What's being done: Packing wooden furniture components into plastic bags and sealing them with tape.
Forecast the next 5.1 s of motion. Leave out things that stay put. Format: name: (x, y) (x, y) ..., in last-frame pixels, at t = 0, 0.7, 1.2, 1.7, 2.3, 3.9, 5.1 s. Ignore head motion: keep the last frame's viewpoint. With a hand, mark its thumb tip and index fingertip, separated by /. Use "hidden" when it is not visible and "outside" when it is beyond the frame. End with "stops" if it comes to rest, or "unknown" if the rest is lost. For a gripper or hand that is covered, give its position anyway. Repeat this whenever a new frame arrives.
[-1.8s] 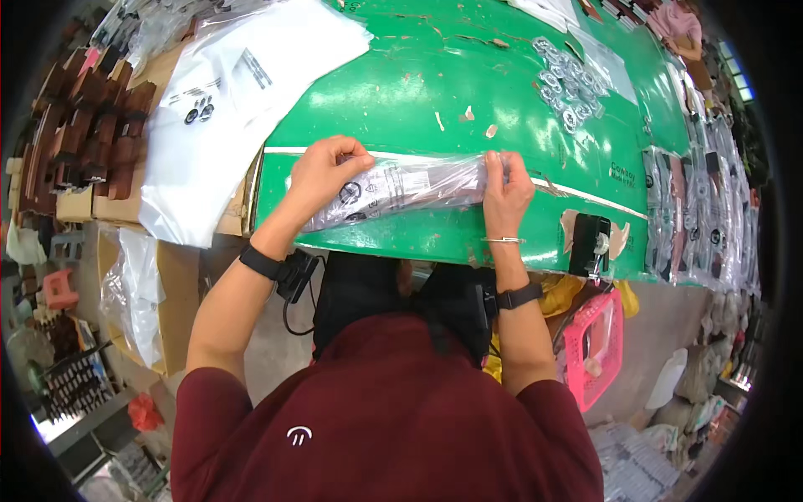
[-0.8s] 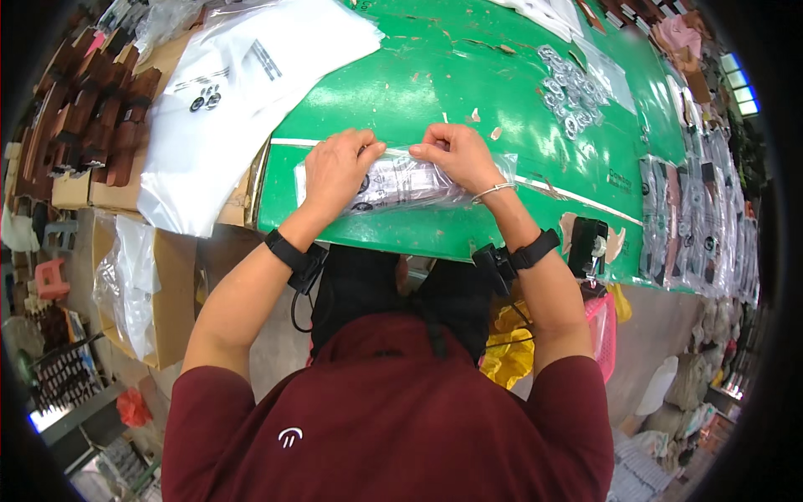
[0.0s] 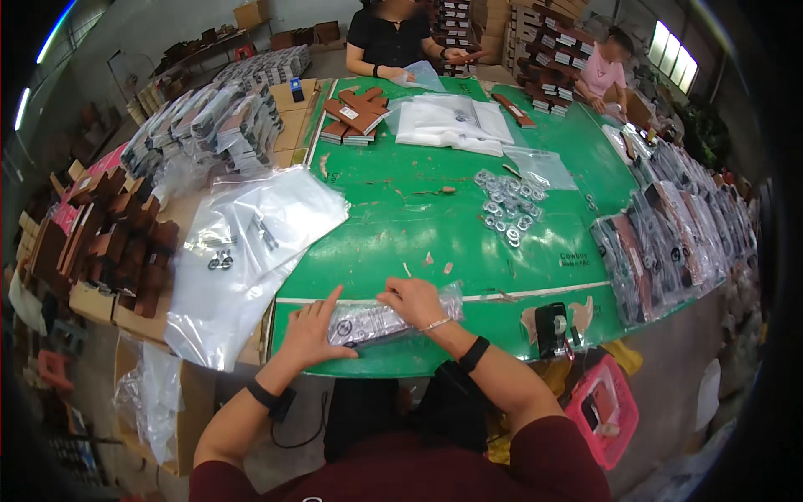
wooden parts wrapped in clear plastic: (376, 321) (391, 305) (390, 304) (398, 300) (400, 302) (423, 296) (423, 314)
left hand: (357, 350)/(340, 289) (380, 329)/(357, 287) (374, 306)/(365, 294) (379, 305)/(382, 273) (379, 321)/(406, 297) (388, 319)/(409, 296) (411, 332)/(432, 309)
right hand: (378, 299)/(390, 297) (415, 286)/(424, 285) (416, 288)/(425, 290) (417, 287)/(425, 287) (414, 288)/(423, 281) (549, 351)/(551, 351) (430, 297)/(438, 299)

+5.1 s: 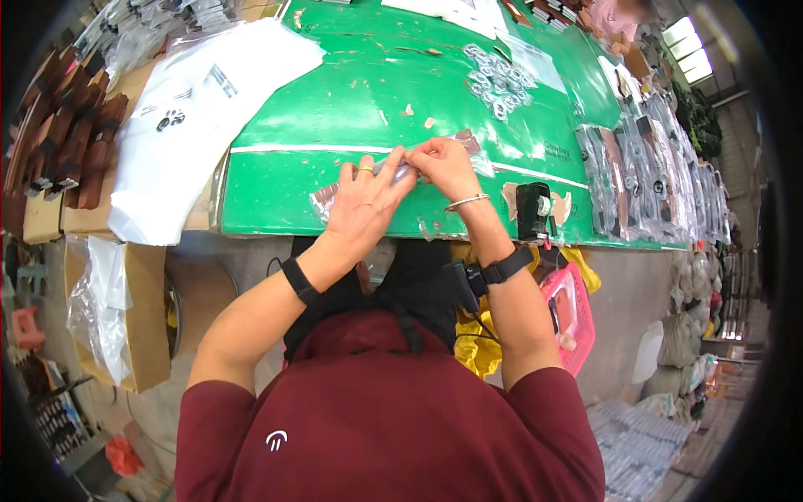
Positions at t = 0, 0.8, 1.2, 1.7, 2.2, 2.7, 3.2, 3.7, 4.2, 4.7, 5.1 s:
wooden parts wrapped in clear plastic: (399, 173) (399, 163) (400, 163) (396, 162) (373, 158) (366, 167) (350, 171) stops
left hand: (385, 191)/(412, 167) (382, 184)/(403, 158) (379, 186)/(396, 157) (378, 187)/(386, 149) (328, 174)/(341, 133) (318, 192)/(342, 148) (409, 169)/(417, 130) (409, 161)/(417, 153) (409, 157)/(421, 143) (409, 157)/(420, 138) (405, 156)/(415, 134)
right hand: (408, 155)/(416, 162) (418, 166)/(415, 151) (415, 168)/(410, 150) (403, 174)/(404, 153) (436, 168)/(464, 144) (440, 151)/(435, 156) (435, 150)/(431, 157) (426, 149)/(428, 152) (529, 220)/(552, 216) (529, 215)/(546, 214) (535, 255)/(537, 247)

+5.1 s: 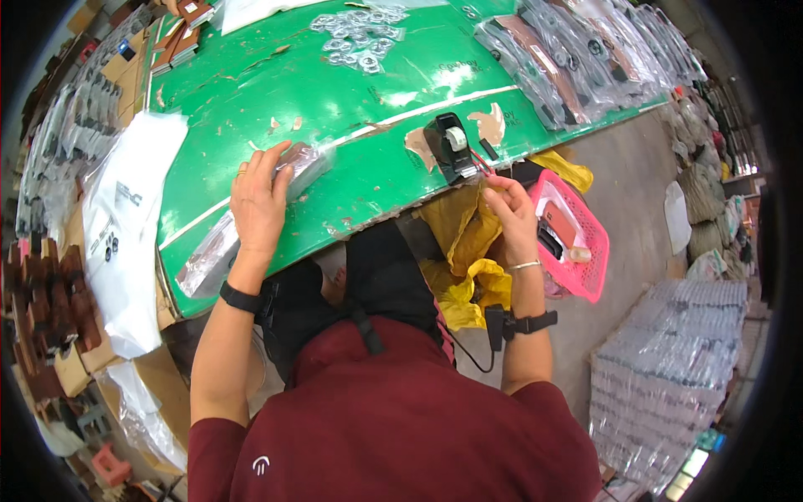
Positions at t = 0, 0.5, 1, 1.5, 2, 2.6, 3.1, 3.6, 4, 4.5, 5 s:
wooden parts wrapped in clear plastic: (243, 213) (232, 228) (223, 246) (236, 237) (233, 233) (250, 182) (264, 191) outside (536, 45) (498, 77) (498, 77)
left hand: (288, 171)/(285, 146) (294, 166)/(286, 135) (304, 172)/(286, 131) (310, 171)/(303, 148) (307, 168)/(301, 155) (270, 153)/(264, 139) (242, 228)/(234, 179) (446, 90)/(523, 43) (535, 355)/(599, 312) outside (189, 387)/(170, 366)
right hand: (485, 191)/(486, 181) (478, 175)/(480, 179) (351, 163)/(355, 163) (317, 151)/(329, 151) (331, 177)/(345, 146) (303, 175)/(303, 120) (309, 207)/(289, 153) (512, 128)/(532, 80) (558, 106)/(566, 76) (398, 159)/(391, 152) (282, 239)/(276, 236)

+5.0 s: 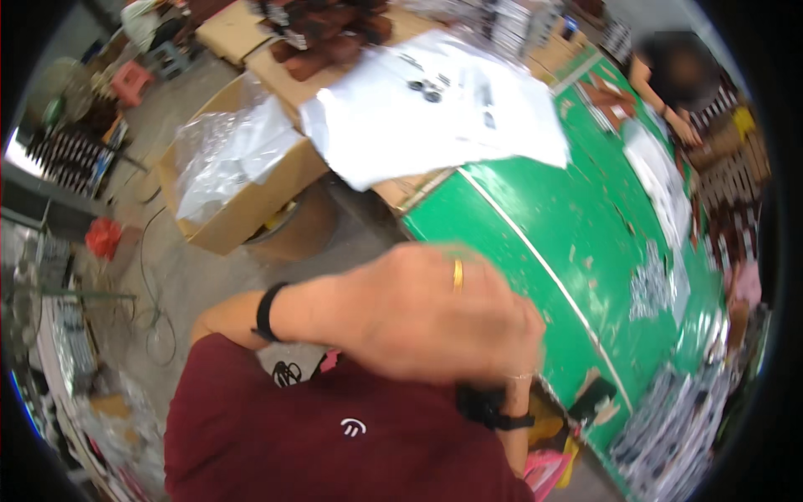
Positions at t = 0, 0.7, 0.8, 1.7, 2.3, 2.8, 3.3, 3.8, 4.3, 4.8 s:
small clear plastic sheet: hidden (235, 93) (264, 103) (303, 192) (549, 266) (550, 279) (534, 297) (538, 287) (544, 283) (544, 283)
translucent plastic bag with small print: (251, 151) (226, 161) (247, 169) (299, 222) (279, 200) stops
left hand: (467, 356)/(481, 327) (219, 71)/(233, 70) (278, 83)/(296, 83) (285, 153)/(298, 141) (506, 216)/(510, 205) (492, 284)/(506, 275) (493, 325)/(510, 309) (489, 218)/(502, 183) outside outside
right hand: (502, 300)/(500, 292) (475, 271)/(471, 262) (455, 258)/(447, 243) (368, 268)/(392, 186) (550, 272)/(533, 273) (557, 290)/(543, 295) (565, 306)/(569, 303) (522, 291)/(539, 265) (511, 288)/(533, 260) (505, 283)/(528, 258)

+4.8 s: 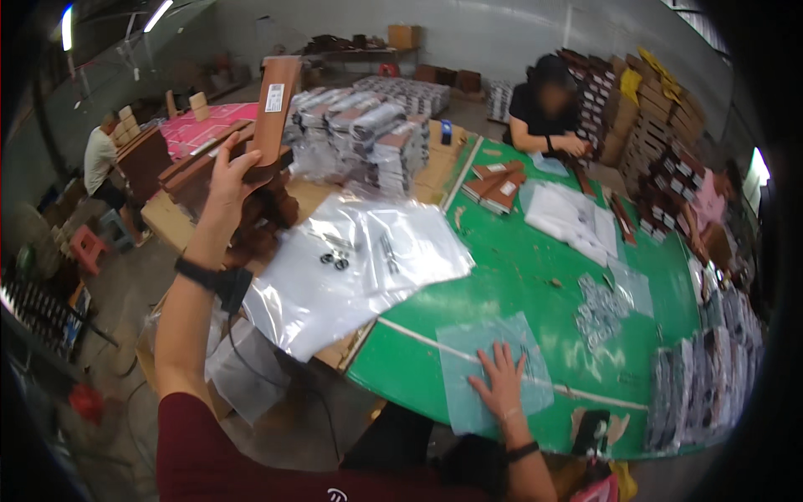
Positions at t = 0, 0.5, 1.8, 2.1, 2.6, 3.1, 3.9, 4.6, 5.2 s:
small clear plastic sheet: (494, 370) (494, 370) (494, 370) (486, 376) (494, 329) (502, 344) (469, 390) (486, 388) (486, 388)
brown wooden parts with white label: (272, 115) (464, 357) (509, 335) (506, 346) (475, 358) (544, 334) (470, 361) (491, 365) (491, 365)
left hand: (251, 153)/(239, 137) (389, 360)/(411, 310) (468, 393)/(467, 388) (500, 344)/(502, 336) (416, 300)/(416, 288) (499, 330)/(496, 317) (437, 382)/(449, 375) (359, 265)/(346, 246) (297, 311)/(290, 307)
right hand: (468, 381)/(480, 353) (504, 382)/(537, 329) (518, 390)/(540, 357) (519, 404)/(542, 370) (497, 399)/(520, 360) (529, 388)/(560, 361) (494, 399)/(506, 364) (508, 375)/(518, 344) (494, 373)/(499, 349)

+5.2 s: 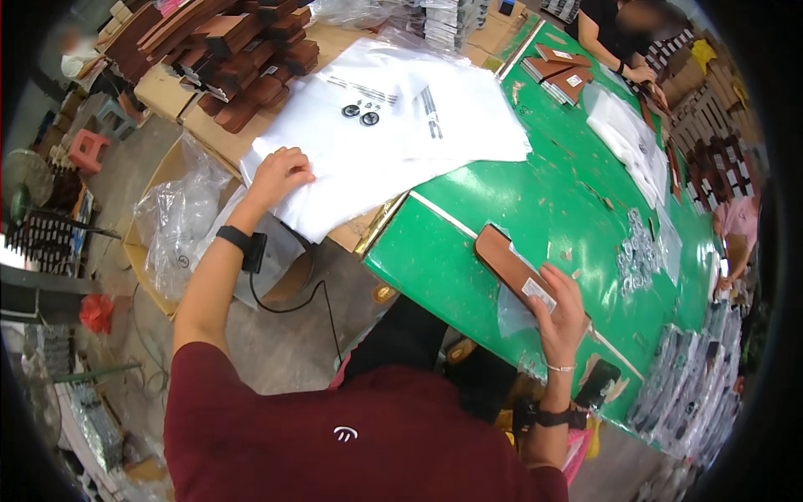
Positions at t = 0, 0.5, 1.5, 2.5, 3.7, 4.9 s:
small clear plastic sheet: (514, 311) (514, 311) (514, 311) (505, 336) hidden hidden
brown wooden parts with white label: (521, 276) (521, 276) (521, 276) (508, 325) (487, 190) (489, 258)
large clear printed plastic bag: (383, 125) (362, 82) (435, 163) (426, 171) (542, 224) (508, 280)
left hand: (309, 181)/(300, 176) (395, 85)/(387, 99) (426, 214)/(423, 189) (414, 189)/(409, 152) (492, 347)/(528, 347) (473, 220)/(460, 173)
right hand: (533, 300)/(546, 273) (405, 232)/(406, 203) (472, 229)/(483, 236) (516, 360)/(536, 329) (477, 261)/(493, 234) (486, 311)/(495, 283)

